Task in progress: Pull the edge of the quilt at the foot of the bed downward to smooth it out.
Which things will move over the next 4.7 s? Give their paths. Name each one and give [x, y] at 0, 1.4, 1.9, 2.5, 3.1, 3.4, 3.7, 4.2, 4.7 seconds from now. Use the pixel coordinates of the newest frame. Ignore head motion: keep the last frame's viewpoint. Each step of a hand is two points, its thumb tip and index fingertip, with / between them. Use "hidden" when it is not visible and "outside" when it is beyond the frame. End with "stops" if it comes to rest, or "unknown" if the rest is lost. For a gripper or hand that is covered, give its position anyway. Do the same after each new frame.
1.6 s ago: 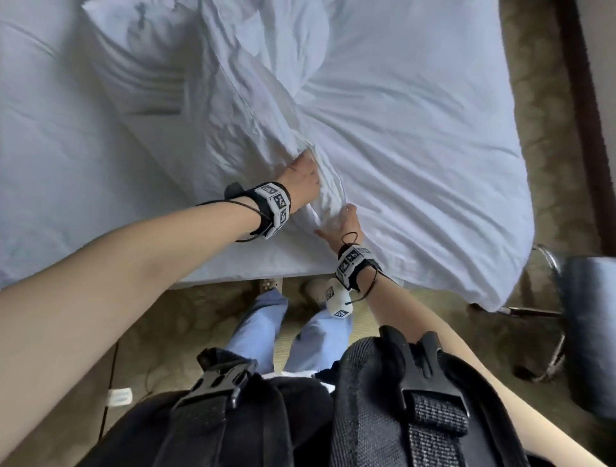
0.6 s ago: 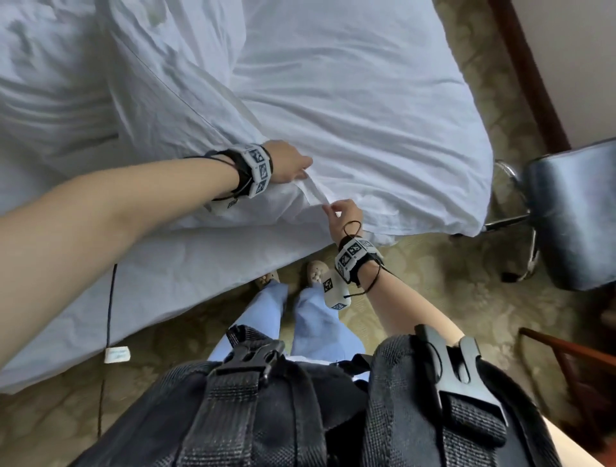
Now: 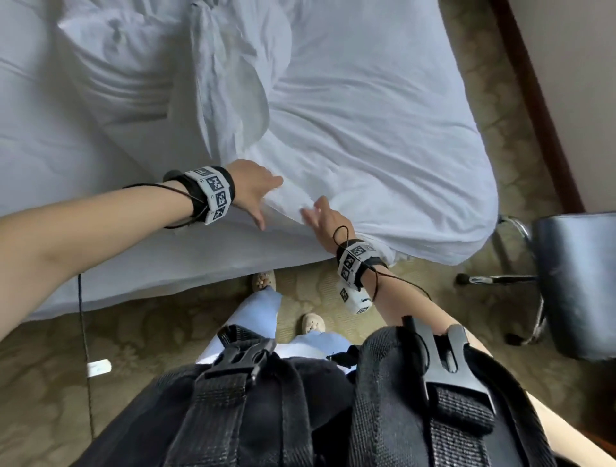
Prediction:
white quilt: [298, 106] [298, 106] [298, 106] [298, 106] [305, 107] [316, 108] [295, 59] [260, 48] [267, 91]
left hand: [269, 226]/[265, 191] [217, 351]/[229, 326] [166, 244]/[187, 224] [235, 170]/[270, 162] [311, 157]/[324, 162] [288, 156]/[295, 157] [247, 147]/[255, 128] [131, 159]/[148, 138] [27, 236]/[52, 226]
right hand: [300, 212]/[316, 211] [305, 311]/[300, 309] [274, 275]/[277, 268] [271, 240]/[292, 236] [271, 226]/[283, 228] [265, 225]/[292, 225] [238, 197]/[289, 191] [170, 210]/[203, 201] [110, 303]/[129, 285]

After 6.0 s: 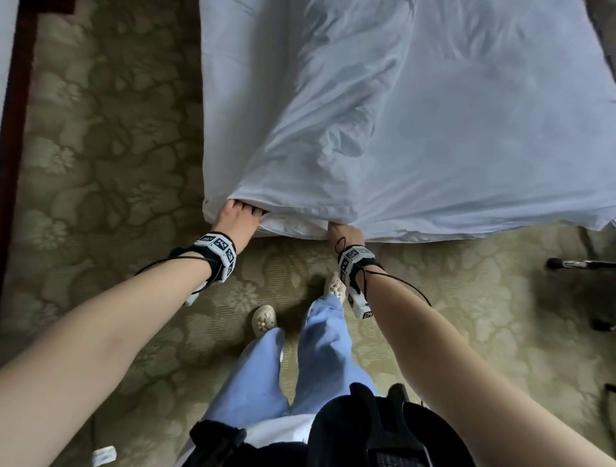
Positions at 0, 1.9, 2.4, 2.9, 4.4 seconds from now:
white quilt: [424, 96] [407, 171] [419, 148] [421, 112] [319, 58]
left hand: [245, 226]/[253, 211] [350, 226]/[322, 204] [333, 205]/[322, 204] [324, 186]/[317, 171] [106, 125]/[111, 128]

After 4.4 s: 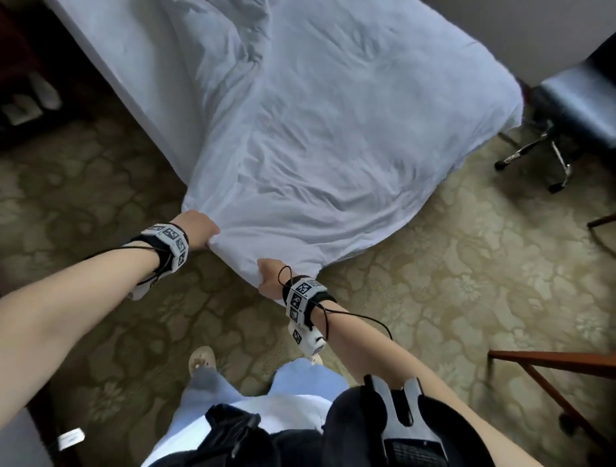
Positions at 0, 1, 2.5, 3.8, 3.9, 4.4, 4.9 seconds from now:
white quilt: [337, 111] [270, 93] [271, 22] outside outside [320, 103] [320, 103]
left hand: [209, 239]/[206, 241] [146, 239]/[162, 230] [238, 101]/[257, 108] [70, 81]/[83, 91] [67, 79]/[89, 90] [26, 73]/[39, 77] [85, 19]/[102, 22]
right hand: [263, 287]/[261, 277] [226, 265]/[232, 259] [228, 138]/[238, 150] [99, 144]/[109, 146] [95, 142]/[104, 145] [70, 112]/[75, 123] [121, 66]/[130, 77]

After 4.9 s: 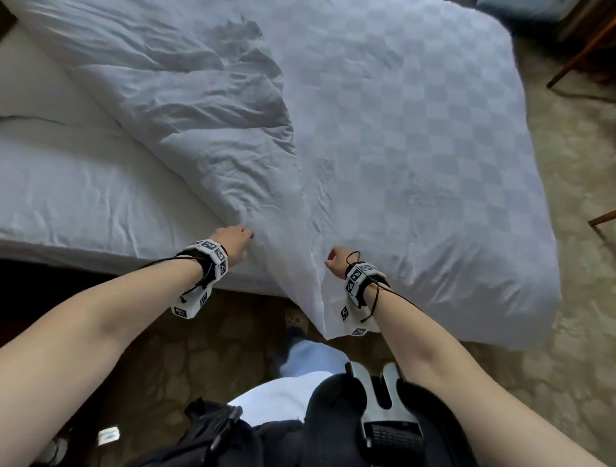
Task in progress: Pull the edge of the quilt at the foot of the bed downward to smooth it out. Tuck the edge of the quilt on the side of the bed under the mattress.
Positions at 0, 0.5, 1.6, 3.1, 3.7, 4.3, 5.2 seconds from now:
white quilt: [322, 130] [322, 130] [333, 150] [303, 172] [282, 147] [282, 147] [265, 159]
left hand: [243, 247]/[250, 233] [272, 167]/[284, 161] [261, 174]/[279, 162] [53, 289]/[71, 285] [12, 285]/[34, 273] [118, 177]/[143, 172] [159, 160]/[163, 161]
right hand: [328, 261]/[333, 263] [314, 214]/[327, 206] [283, 203]/[296, 215] [161, 320]/[167, 315] [130, 281]/[150, 270] [166, 223]/[188, 224] [139, 198]/[152, 202]

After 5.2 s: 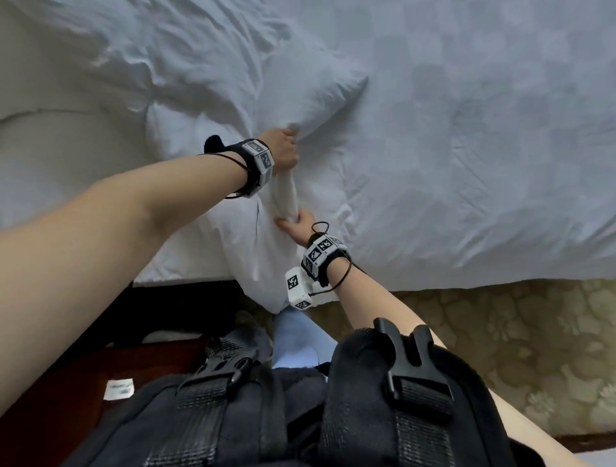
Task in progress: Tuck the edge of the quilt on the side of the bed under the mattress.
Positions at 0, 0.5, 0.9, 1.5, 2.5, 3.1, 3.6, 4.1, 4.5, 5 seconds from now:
white quilt: [385, 116] [316, 111] [172, 168] [175, 171] [113, 53] outside outside outside outside outside
left hand: [284, 162]/[280, 159] [101, 274]/[103, 267] [1, 386]/[20, 366] [35, 415]/[47, 406] [72, 226]/[26, 222] [14, 250]/[14, 249] outside outside outside outside
right hand: [275, 221]/[283, 217] [169, 298]/[180, 288] [95, 393]/[101, 376] [124, 358]/[129, 345] [131, 175]/[138, 165] outside outside outside outside outside

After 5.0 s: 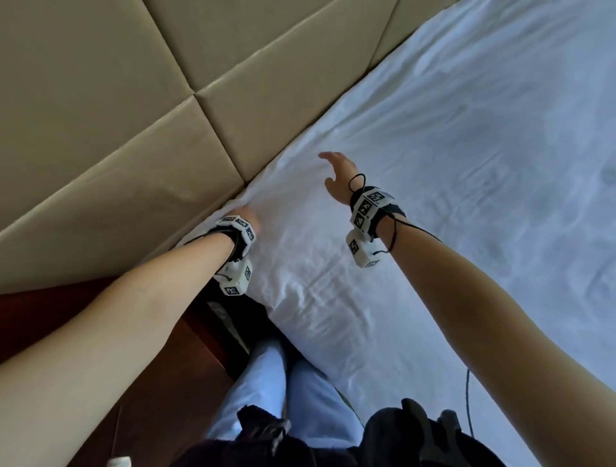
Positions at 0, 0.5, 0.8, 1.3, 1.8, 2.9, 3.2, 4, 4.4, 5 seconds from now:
white quilt: [472, 202] [472, 202] [472, 202] outside [577, 88] [575, 197] [547, 220] [495, 262] [478, 305] [521, 306]
left hand: [255, 224]/[249, 219] [384, 138]/[396, 111] [434, 126]/[459, 91] [414, 99]/[409, 69] [401, 99]/[386, 85] [363, 111]/[377, 88] [341, 147]/[342, 128] [362, 249]/[362, 210] [290, 322]/[289, 284] [396, 285]/[405, 254]
right hand: [330, 177]/[321, 153] [471, 152]/[481, 123] [526, 142]/[556, 121] [495, 62]/[512, 32] [426, 55]/[410, 61] [447, 184]/[461, 155] [441, 220]/[455, 192] [409, 252]/[419, 227] [342, 339]/[341, 307] [476, 323]/[487, 296]

